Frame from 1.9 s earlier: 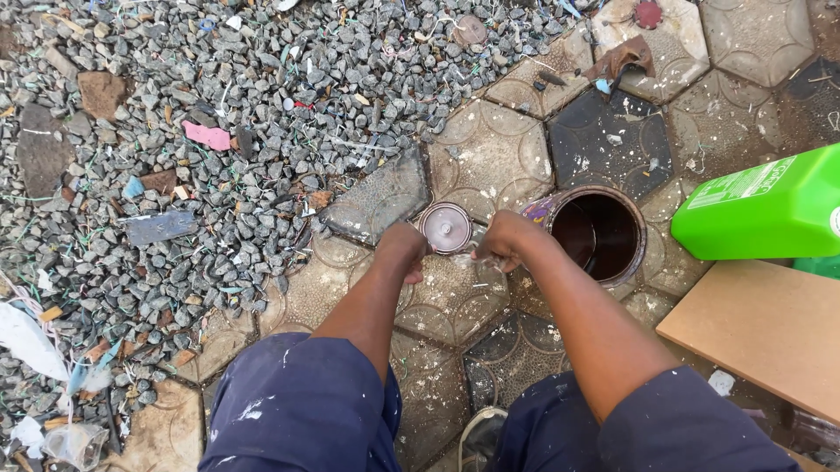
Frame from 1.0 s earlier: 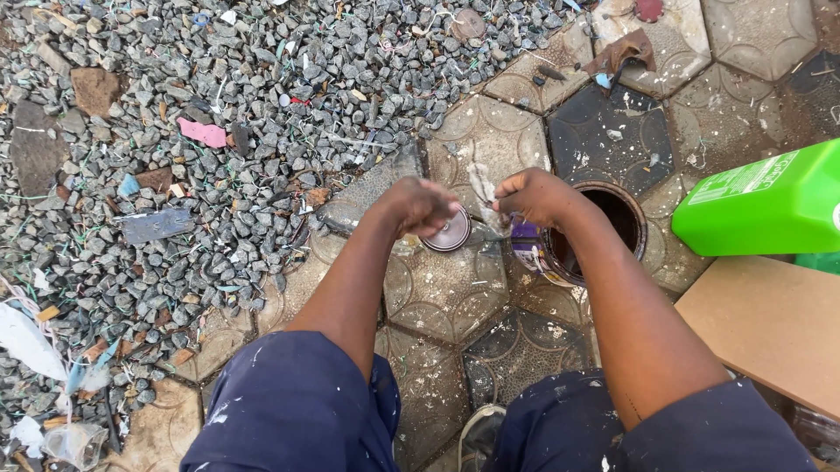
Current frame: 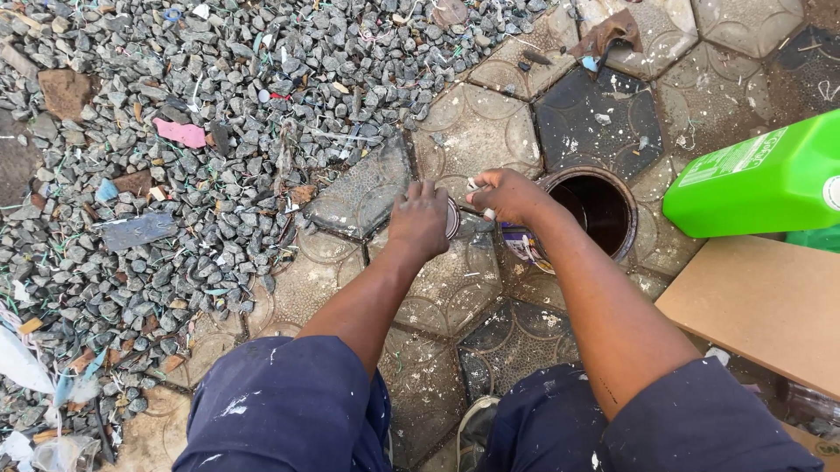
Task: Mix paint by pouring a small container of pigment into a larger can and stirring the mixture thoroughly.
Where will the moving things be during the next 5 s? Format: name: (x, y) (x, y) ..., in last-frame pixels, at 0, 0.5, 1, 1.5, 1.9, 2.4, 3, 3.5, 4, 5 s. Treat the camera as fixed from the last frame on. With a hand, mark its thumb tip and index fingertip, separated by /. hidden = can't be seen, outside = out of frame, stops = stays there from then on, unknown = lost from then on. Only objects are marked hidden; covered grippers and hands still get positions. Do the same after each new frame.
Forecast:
small green Milo tin: (449, 223) (450, 222) (447, 221) (443, 221) (442, 221) (441, 221) (433, 221) (426, 219) stops
round metal tin lid: (448, 218) (448, 218) (448, 218) (448, 218) (448, 218) (437, 217) (422, 217) (398, 214) (372, 200) (330, 179)
left hand: (437, 234)/(440, 206) (436, 241)/(432, 203) (442, 240)/(428, 201) (444, 240)/(419, 199) (435, 243)/(419, 203) (439, 238)/(420, 203) (410, 242)/(411, 197) (395, 243)/(380, 201) (374, 223)/(364, 214) (363, 210)/(376, 208)
right hand: (474, 200)/(479, 183) (474, 200)/(480, 184) (470, 209)/(477, 187) (465, 219)/(469, 198) (463, 226)/(464, 199) (466, 228)/(469, 199) (459, 218)/(468, 188) (458, 216)/(466, 187) (460, 206)/(470, 180) (420, 262)/(447, 206)

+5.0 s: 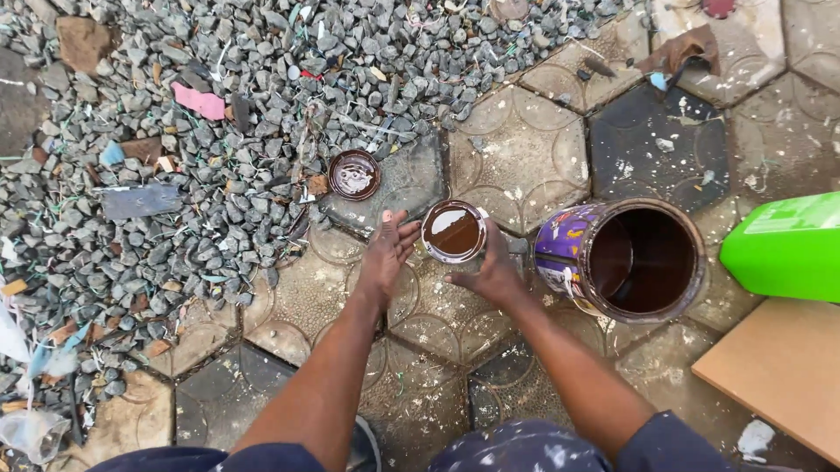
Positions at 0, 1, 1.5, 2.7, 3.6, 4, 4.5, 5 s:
small green Milo tin: (454, 232) (624, 353) (742, 397) (761, 363) (766, 305) (805, 293) (833, 295) (832, 295)
left hand: (388, 215)/(402, 213) (607, 193)/(594, 270) (627, 384)/(646, 353) (523, 264)/(511, 265) (552, 252)/(522, 234) (535, 254)/(525, 250) (537, 267)/(526, 272) (570, 272)/(548, 262)
right hand: (445, 284)/(482, 223) (591, 405)/(680, 338) (693, 431)/(816, 402) (706, 391)/(834, 369) (727, 344)/outside (755, 331)/outside (780, 330)/outside (781, 328)/outside

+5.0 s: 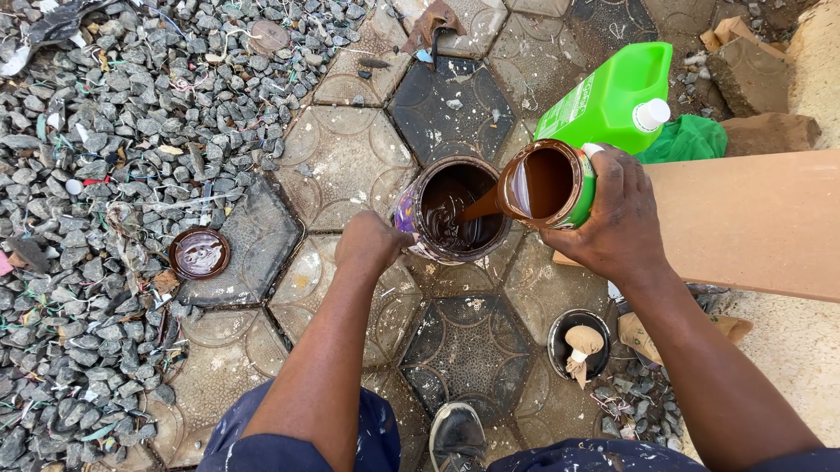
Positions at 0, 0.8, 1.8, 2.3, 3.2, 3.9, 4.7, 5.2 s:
small green Milo tin: (549, 185) (558, 178) (568, 170) (552, 197) (574, 233) (584, 230) (519, 263) (609, 249)
large purple paint can: (453, 211) (453, 210) (455, 211) (454, 209) (448, 167) (467, 211) (440, 192) (484, 200)
left hand: (412, 247)/(395, 247) (396, 248)/(388, 261) (407, 240)/(406, 252) (445, 278)/(438, 273) (444, 228)/(436, 213) (456, 233)/(454, 232) (453, 210)/(438, 211) (435, 238)/(426, 218)
right hand: (537, 220)/(590, 157) (543, 212)/(600, 150) (549, 211)/(616, 140) (530, 230)/(583, 166) (547, 258)/(603, 217) (547, 257)/(610, 213) (511, 298)/(546, 247) (577, 294)/(649, 232)

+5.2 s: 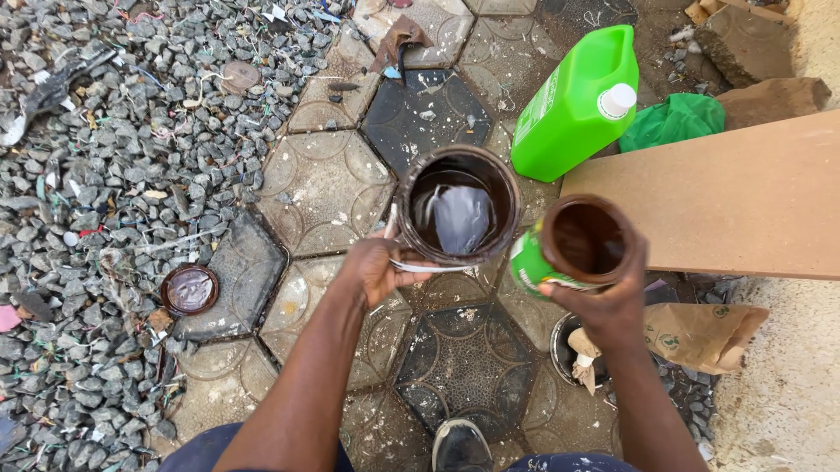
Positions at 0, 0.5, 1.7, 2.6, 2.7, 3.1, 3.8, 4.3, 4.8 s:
small green Milo tin: (575, 249) (609, 241) (576, 200) (576, 203) (573, 203) (566, 202) (562, 208) (555, 234) (522, 272)
large purple paint can: (457, 210) (488, 202) (480, 238) (471, 245) (471, 246) (466, 252) (461, 249) (456, 230) (444, 230)
left hand: (402, 254)/(398, 234) (429, 250)/(422, 214) (440, 257)/(430, 248) (427, 269)/(427, 258) (422, 273)/(421, 265) (423, 275)/(414, 270) (445, 310)/(450, 300) (446, 256)/(437, 246) (470, 240)/(462, 234)
right hand: (546, 300)/(614, 228) (569, 278)/(647, 215) (574, 238)/(615, 166) (570, 242)/(616, 170) (568, 240)/(612, 170) (566, 240)/(606, 170) (561, 247)/(603, 178) (525, 270)/(587, 207) (513, 304)/(556, 253)

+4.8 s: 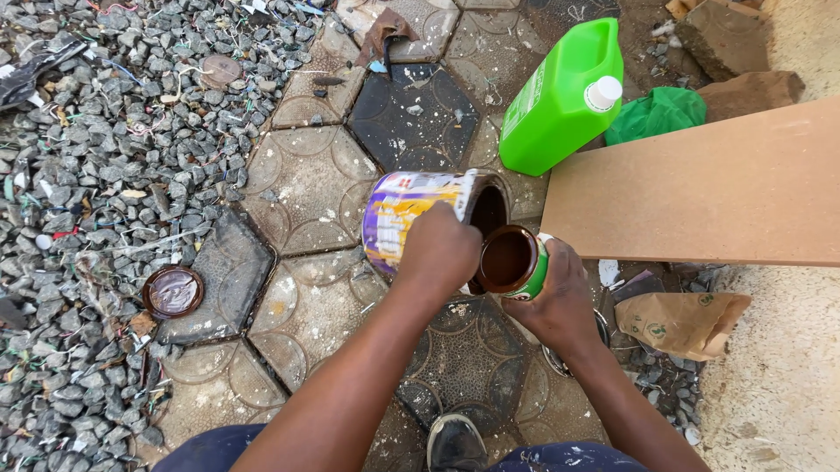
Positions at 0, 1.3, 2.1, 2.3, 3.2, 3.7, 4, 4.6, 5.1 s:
small green Milo tin: (512, 262) (557, 280) (529, 288) (531, 287) (467, 257) (469, 249) (458, 227) stops
large purple paint can: (433, 222) (471, 226) (487, 212) (471, 213) (444, 186) stops
left hand: (459, 231)/(451, 226) (405, 227)/(405, 233) (476, 282)/(471, 288) (440, 262)/(449, 267) (453, 322)/(449, 222) (485, 309)/(451, 210) (473, 288)/(418, 191) (445, 277)/(433, 181) (442, 271)/(430, 177)
right hand: (503, 294)/(544, 242) (550, 323)/(567, 264) (525, 327)/(546, 263) (527, 329)/(542, 269) (503, 282)/(488, 202) (519, 240)/(515, 184) (529, 226)/(551, 172) (545, 214)/(569, 134) (550, 182)/(567, 112)

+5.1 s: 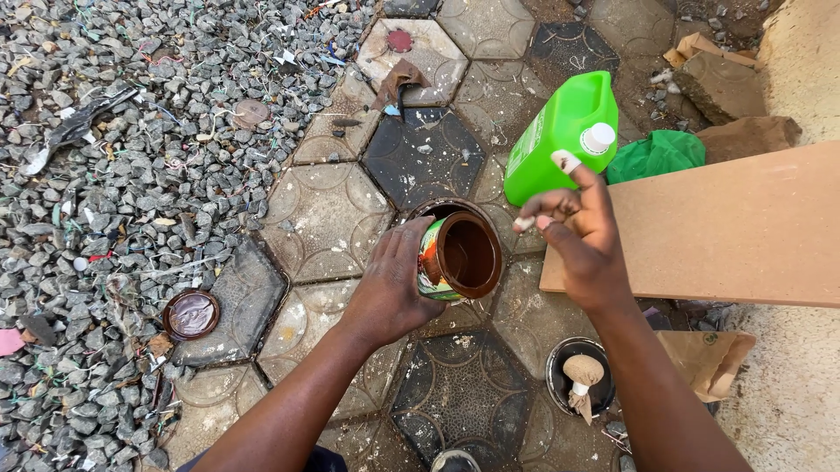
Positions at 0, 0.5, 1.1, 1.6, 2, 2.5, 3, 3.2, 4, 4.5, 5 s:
small green Milo tin: (458, 257) (456, 261) (435, 240) (315, 285) (196, 347) (167, 376) (159, 361) (155, 384) (65, 288) (180, 263) (249, 263)
flat white stirring stick: hidden hidden hidden hidden hidden hidden hidden hidden (227, 149) (314, 155) (272, 180)
left hand: (443, 302)/(433, 214) (439, 306)/(433, 216) (435, 298)/(404, 209) (345, 328)/(290, 281) (231, 374)/(178, 354) (207, 389)/(129, 389) (202, 370)/(129, 372) (196, 388)/(120, 388) (136, 318)/(38, 282) (214, 303)/(132, 252) (264, 317)/(203, 238)
right hand: (540, 221)/(555, 160) (554, 249)/(527, 254) (476, 237)/(496, 222) (325, 254)/(340, 240) (224, 282)/(227, 274) (227, 260)/(218, 252) (217, 255)/(193, 256) (232, 259)/(224, 256) (234, 193)/(240, 195) (288, 150)/(284, 168) (263, 180)/(271, 171)

